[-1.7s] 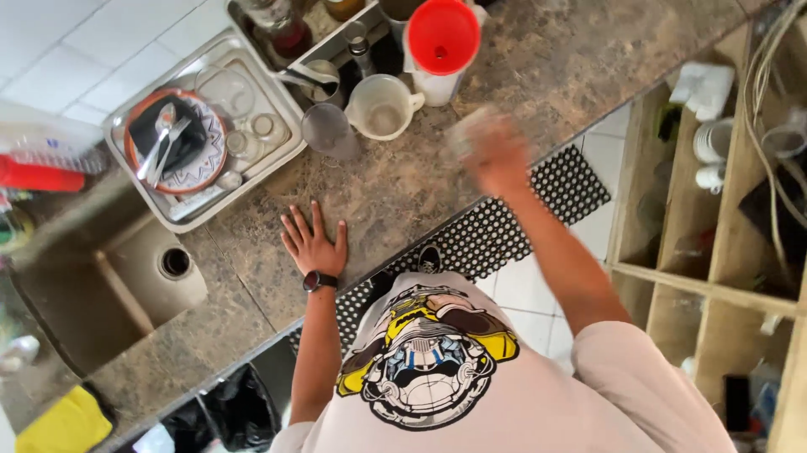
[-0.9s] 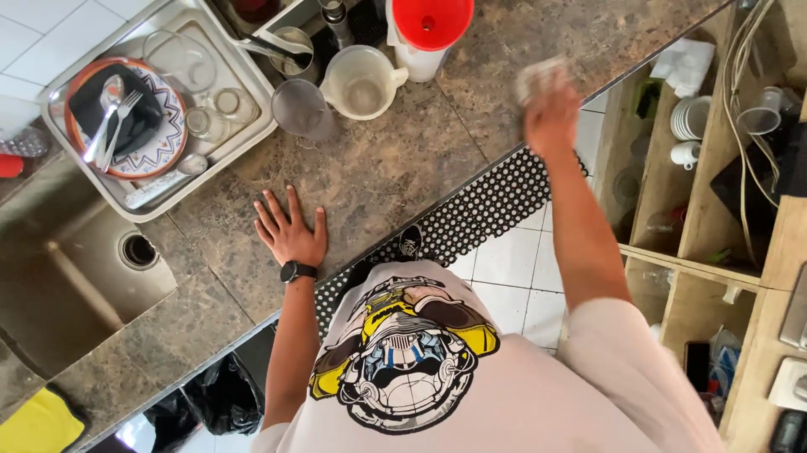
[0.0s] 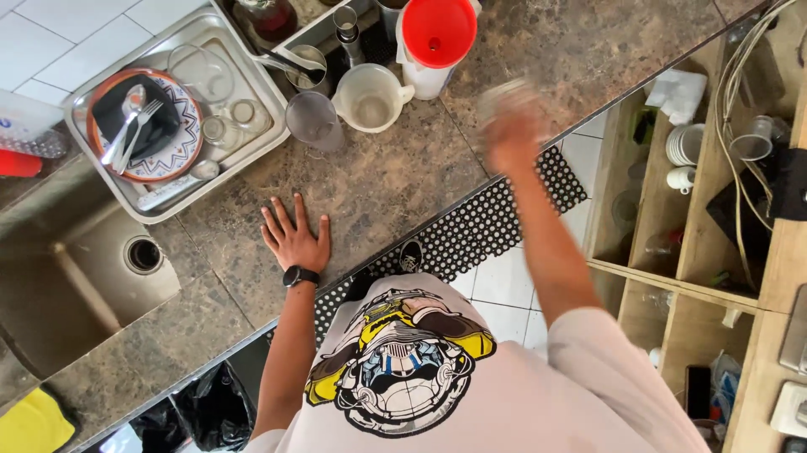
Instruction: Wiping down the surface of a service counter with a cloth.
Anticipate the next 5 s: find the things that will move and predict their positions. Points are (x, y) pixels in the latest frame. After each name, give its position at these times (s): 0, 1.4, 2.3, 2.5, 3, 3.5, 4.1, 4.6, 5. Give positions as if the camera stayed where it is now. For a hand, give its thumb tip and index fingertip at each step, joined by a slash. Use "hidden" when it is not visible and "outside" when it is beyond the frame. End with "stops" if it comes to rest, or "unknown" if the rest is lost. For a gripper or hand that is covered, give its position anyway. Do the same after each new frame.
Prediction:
small beige wiping cloth: (507, 104) (425, 166) (277, 279) (346, 229) (315, 255) (287, 248) (295, 218) (379, 186) (335, 230)
left hand: (328, 218)/(299, 195) (305, 238)/(278, 207) (248, 283)/(234, 256) stops
right hand: (504, 127)/(508, 118) (419, 185)/(421, 166) (278, 305)/(261, 284) (338, 243)/(342, 222) (310, 262)/(301, 246) (290, 275)/(272, 249) (289, 243)/(291, 219) (362, 199)/(374, 172) (335, 248)/(329, 222)

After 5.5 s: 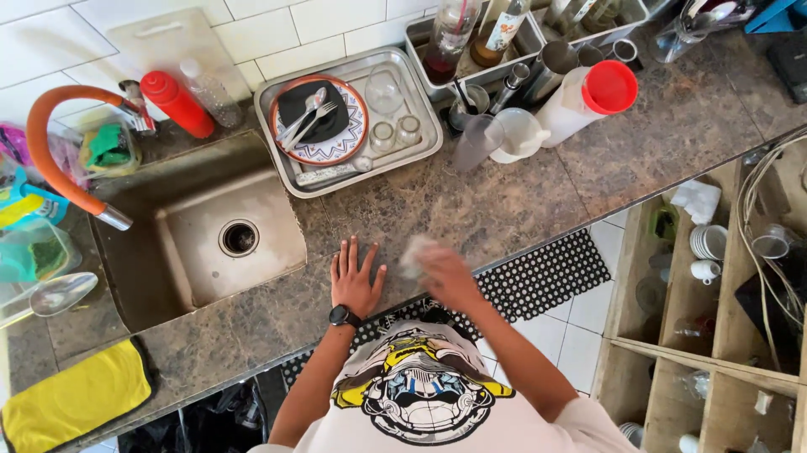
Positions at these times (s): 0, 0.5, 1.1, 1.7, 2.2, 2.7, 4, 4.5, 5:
small beige wiping cloth: (421, 257) (415, 241) (422, 242) (466, 226) (517, 204) (496, 220) (489, 229) (418, 261) (386, 213)
right hand: (421, 279)/(413, 260) (414, 261)/(412, 239) (418, 266)/(419, 243) (462, 242)/(458, 224) (501, 213)/(512, 190) (485, 235)/(492, 212) (480, 243)/(483, 218) (421, 288)/(408, 262) (380, 232)/(377, 206)

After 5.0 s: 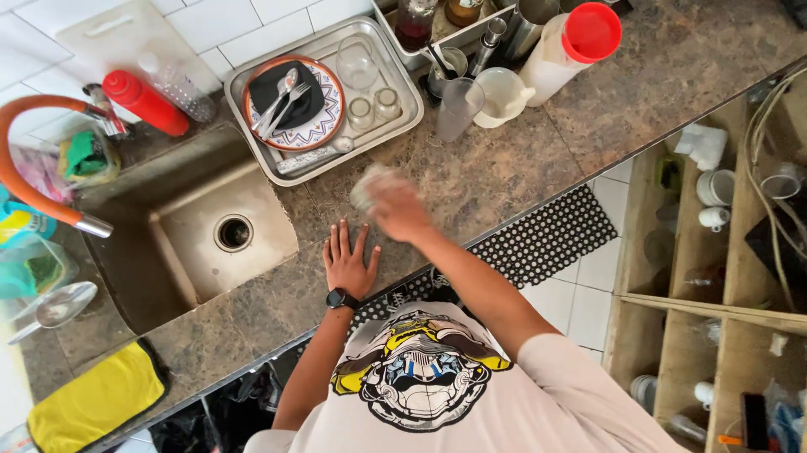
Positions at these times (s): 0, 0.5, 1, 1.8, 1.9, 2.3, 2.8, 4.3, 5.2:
small beige wiping cloth: (373, 189) (410, 201) (440, 190) (432, 209) (448, 207) (504, 177) (534, 176) (551, 153) (475, 202)
left hand: (379, 248)/(366, 224) (378, 245)/(359, 221) (381, 248)/(361, 223) (380, 242)/(361, 218) (382, 244)/(362, 219) (384, 241)/(364, 217) (388, 235)/(362, 212) stops
right hand: (369, 209)/(364, 183) (402, 211)/(400, 179) (433, 208)/(435, 183) (421, 221)/(426, 195) (439, 215)/(445, 188) (485, 181)/(501, 159) (518, 180)/(531, 154) (530, 157)/(545, 134) (467, 223)/(462, 198)

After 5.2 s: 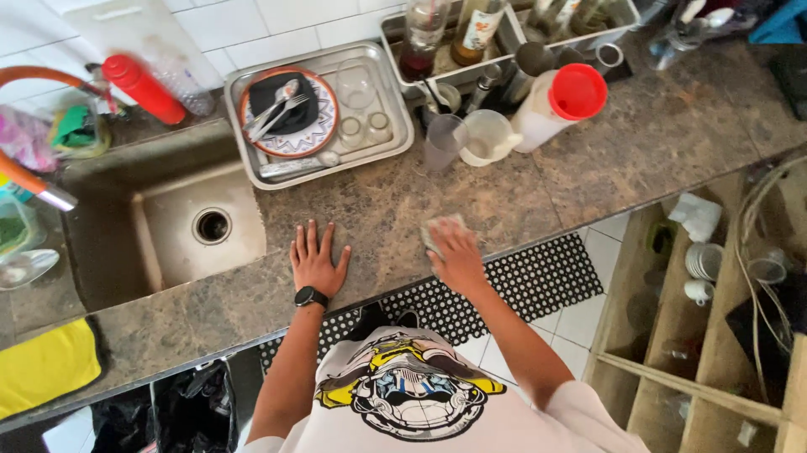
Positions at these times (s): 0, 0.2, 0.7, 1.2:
small beige wiping cloth: (443, 233) (514, 215) (436, 240) (457, 210)
right hand: (431, 252)/(430, 227) (497, 222)/(511, 199) (425, 262)/(423, 234) (440, 222)/(451, 197)

